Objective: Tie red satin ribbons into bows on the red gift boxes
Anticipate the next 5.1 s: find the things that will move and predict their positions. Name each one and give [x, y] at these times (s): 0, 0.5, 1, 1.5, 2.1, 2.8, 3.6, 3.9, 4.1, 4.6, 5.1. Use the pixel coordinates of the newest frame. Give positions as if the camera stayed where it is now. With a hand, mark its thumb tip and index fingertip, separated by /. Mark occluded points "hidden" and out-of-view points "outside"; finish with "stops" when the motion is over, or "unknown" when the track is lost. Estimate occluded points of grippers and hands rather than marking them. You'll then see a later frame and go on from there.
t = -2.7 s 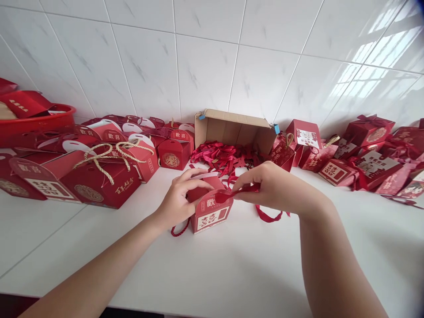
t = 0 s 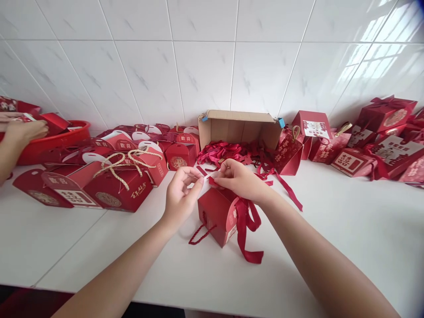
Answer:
red gift box with cream double-happiness label: [219, 215] [222, 223] [223, 227] [227, 236] [224, 270] [223, 275] stops
red satin ribbon: [244, 219] [252, 221] [226, 199] [227, 201] [223, 220] [205, 227] [227, 252] [227, 289] [229, 300] hidden [218, 317]
left hand: [205, 178]/[200, 177] [209, 178]/[207, 189] unknown
right hand: [215, 181]/[223, 175] [211, 184]/[220, 177] [276, 235]/[276, 247] [253, 227]/[245, 242] [253, 256]/[245, 223] [272, 228]/[261, 230] [358, 204]/[338, 208] [367, 177]/[333, 183] unknown

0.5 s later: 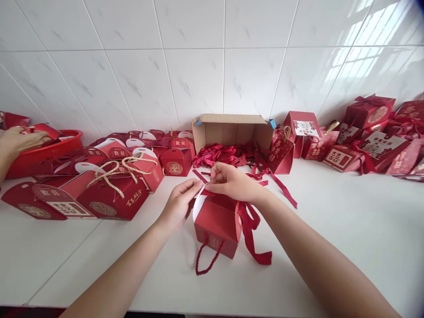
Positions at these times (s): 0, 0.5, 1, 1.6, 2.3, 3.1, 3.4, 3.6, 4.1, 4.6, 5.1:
red gift box with cream double-happiness label: [218, 224] [219, 229] [223, 237] [222, 270] [220, 276] stops
red satin ribbon: [248, 221] [220, 200] [222, 203] [219, 221] [201, 230] [221, 252] [219, 285] [220, 294] [212, 314] [208, 311] [209, 308]
right hand: [207, 186]/[215, 180] [269, 232]/[270, 244] [249, 226]/[242, 242] [249, 255]/[241, 224] [266, 226]/[256, 229] [339, 198]/[323, 203] [334, 173]/[311, 179] [299, 165]/[282, 170] unknown

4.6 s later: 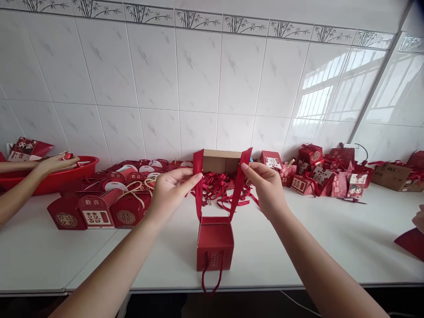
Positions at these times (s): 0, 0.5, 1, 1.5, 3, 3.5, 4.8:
red satin ribbon: [215, 220] [215, 220] [220, 178] [212, 188] [218, 229] stops
left hand: [202, 175]/[200, 173] [199, 172]/[196, 171] [220, 179]/[220, 181] [208, 177]/[208, 176] [208, 225]/[197, 234] [208, 217]/[205, 219] [209, 223]/[202, 235]
right hand: [243, 166]/[240, 169] [242, 166]/[240, 169] [223, 178]/[220, 182] [229, 184]/[215, 187] [231, 227]/[242, 243] [240, 226]/[243, 237] [219, 223]/[219, 231]

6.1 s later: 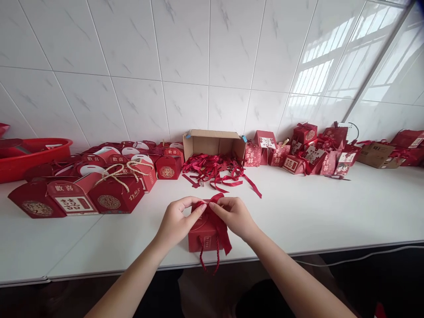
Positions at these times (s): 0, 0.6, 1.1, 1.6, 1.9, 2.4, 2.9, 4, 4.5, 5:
red gift box with cream double-happiness label: [207, 231] [206, 230] [204, 233] [205, 237] [207, 240] [204, 241] [202, 243] [204, 242] stops
red satin ribbon: [212, 208] [208, 208] [207, 217] [206, 216] [204, 218] [203, 220] [199, 221] [197, 220] [200, 219] [204, 220]
left hand: [206, 205]/[206, 206] [204, 210]/[205, 209] [208, 203]/[209, 201] [202, 211]/[204, 211] [200, 213]/[205, 213] [198, 212]/[205, 215] [199, 212]/[205, 214] [208, 210]/[207, 212] [212, 211]/[201, 217] [210, 216]/[196, 219]
right hand: [210, 203]/[220, 216] [210, 214]/[207, 212] [205, 212]/[210, 222] [213, 209]/[209, 215] [218, 217]/[218, 209] [214, 214]/[204, 215] [214, 232]/[192, 230] [216, 215]/[211, 215] [214, 209]/[223, 206] [223, 204]/[237, 205]

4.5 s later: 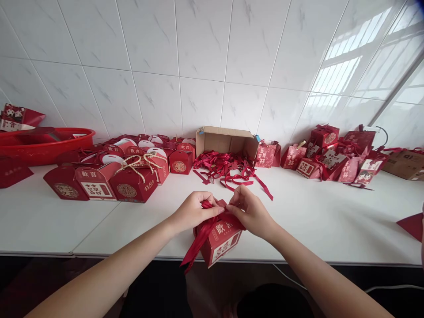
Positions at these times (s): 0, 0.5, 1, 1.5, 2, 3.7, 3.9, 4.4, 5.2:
red gift box with cream double-happiness label: [219, 237] [218, 238] [217, 239] [218, 239] [219, 239] [317, 180] stops
red satin ribbon: [212, 215] [216, 216] [218, 218] [216, 220] [209, 222] [320, 170] stops
dark red gift box with gold round emblem: [12, 171] [12, 171] [12, 171] [12, 171] [12, 171] [180, 232] [198, 212] [199, 212] [205, 216]
red satin ribbon: [264, 186] [264, 186] [264, 186] [264, 186] [264, 186] [262, 184] [260, 189] [264, 199] [275, 226]
left hand: [225, 208]/[214, 213] [223, 213]/[209, 214] [221, 209]/[214, 213] [214, 204]/[214, 213] [214, 208]/[206, 212] [173, 248]/[172, 208] [197, 231]/[180, 195] [196, 228]/[178, 194] [195, 200]/[191, 198]
right hand: [227, 206]/[237, 204] [236, 202]/[251, 204] [234, 203]/[238, 215] [234, 199]/[238, 206] [214, 219]/[216, 222] [270, 198]/[265, 198] [268, 199]/[266, 203] unknown

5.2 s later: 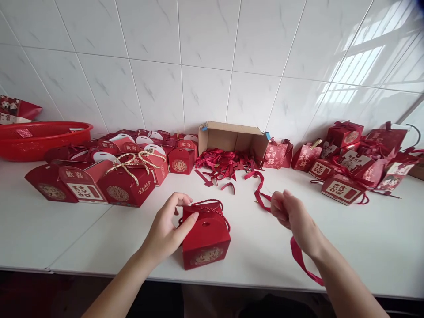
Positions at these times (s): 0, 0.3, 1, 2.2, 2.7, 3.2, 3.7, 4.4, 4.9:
dark red gift box with gold round emblem: [205, 236] [205, 237] [203, 240] [207, 244] [211, 252] [203, 245] [197, 250] [200, 249] [202, 243]
red satin ribbon: [297, 252] [304, 242] [305, 239] [319, 242] [285, 277] [265, 232] [198, 252] [201, 244] [212, 222]
left hand: [194, 211]/[190, 208] [196, 222]/[200, 214] [184, 204]/[185, 200] [207, 224]/[215, 222] [209, 201]/[219, 185] [180, 220]/[178, 212] [171, 220]/[170, 211] [186, 210]/[186, 216] [128, 222]/[125, 222]
right hand: [280, 194]/[286, 213] [301, 198]/[307, 216] [237, 218]/[254, 234] [224, 219]/[233, 235] [222, 204]/[219, 209] [304, 166]/[297, 187] [194, 219]/[198, 235] [194, 210]/[190, 221] [249, 238]/[246, 250]

